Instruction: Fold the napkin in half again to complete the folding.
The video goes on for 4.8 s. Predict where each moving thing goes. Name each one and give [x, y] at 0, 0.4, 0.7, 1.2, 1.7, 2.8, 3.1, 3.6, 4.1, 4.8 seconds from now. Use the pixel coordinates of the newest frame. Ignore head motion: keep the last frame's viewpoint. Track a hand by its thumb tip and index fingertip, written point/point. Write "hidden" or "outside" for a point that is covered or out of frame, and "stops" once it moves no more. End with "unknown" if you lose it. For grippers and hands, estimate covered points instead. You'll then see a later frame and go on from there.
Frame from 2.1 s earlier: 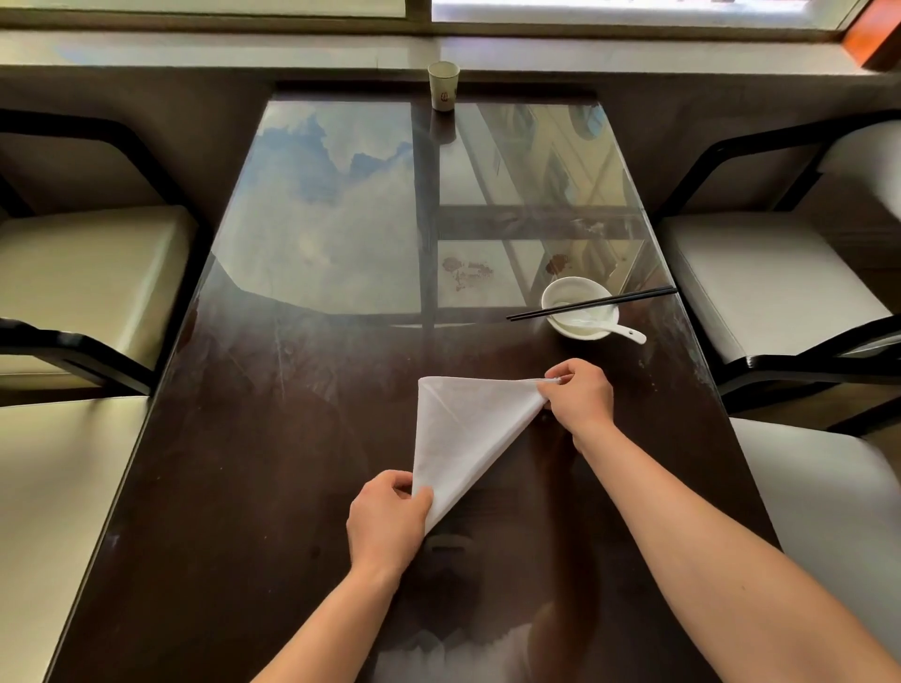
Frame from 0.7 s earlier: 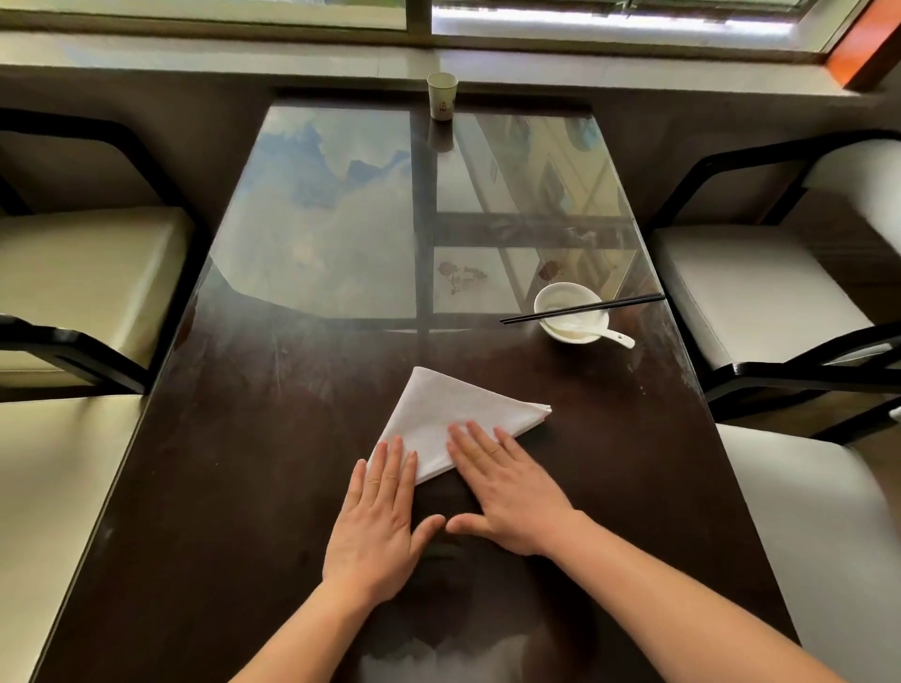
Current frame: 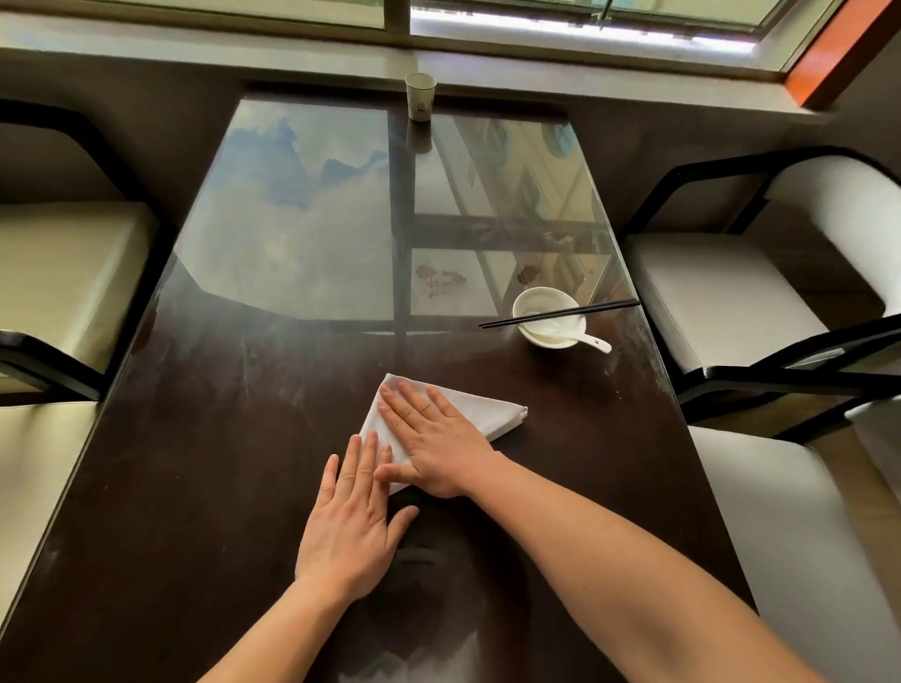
white cloth napkin: [420, 428] [417, 431] [419, 429] [425, 429] [419, 436] [409, 488] [410, 507] stops
left hand: [413, 501]/[383, 445] [411, 506]/[382, 452] [411, 506]/[381, 453] [424, 467]/[399, 411] [386, 444]/[355, 394] [302, 507]/[301, 493] [300, 530]/[298, 514] [309, 522]/[315, 530] [387, 518]/[378, 454] [415, 517]/[403, 449]
right hand: [378, 467]/[384, 395] [436, 426]/[454, 365] [428, 479]/[433, 406] [488, 413]/[501, 406] [495, 422]/[512, 429] [494, 518]/[501, 509] [502, 540]/[511, 528] [492, 516]/[502, 529] [420, 527]/[436, 462] [400, 533]/[422, 447]

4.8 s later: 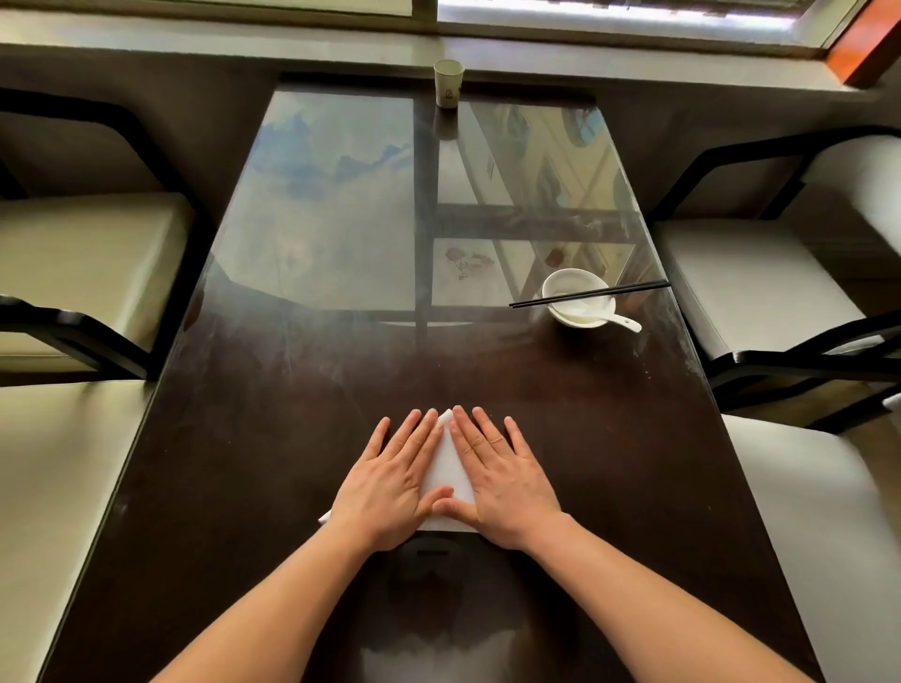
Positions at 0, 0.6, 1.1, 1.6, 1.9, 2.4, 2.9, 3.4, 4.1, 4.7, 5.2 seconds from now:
white cloth napkin: [446, 482] [448, 486] [449, 500] [446, 507] [454, 499] [523, 431] [572, 399] [581, 398] stops
left hand: [449, 485]/[436, 423] [376, 494]/[359, 474] [372, 497]/[378, 490] [374, 513]/[383, 498] [387, 491]/[392, 489] [460, 426]/[463, 420] [510, 389]/[517, 383] [525, 396]/[531, 390] [519, 390]/[525, 385] [514, 382]/[523, 379] [516, 382]/[524, 365]
right hand: [436, 499]/[455, 420] [508, 491]/[525, 478] [511, 486]/[533, 488] [503, 523]/[527, 526] [517, 504]/[525, 514] [582, 443]/[590, 451] [624, 409]/[629, 417] [641, 399]/[647, 407] [635, 393]/[643, 399] [634, 389]/[643, 398] [641, 388]/[650, 393]

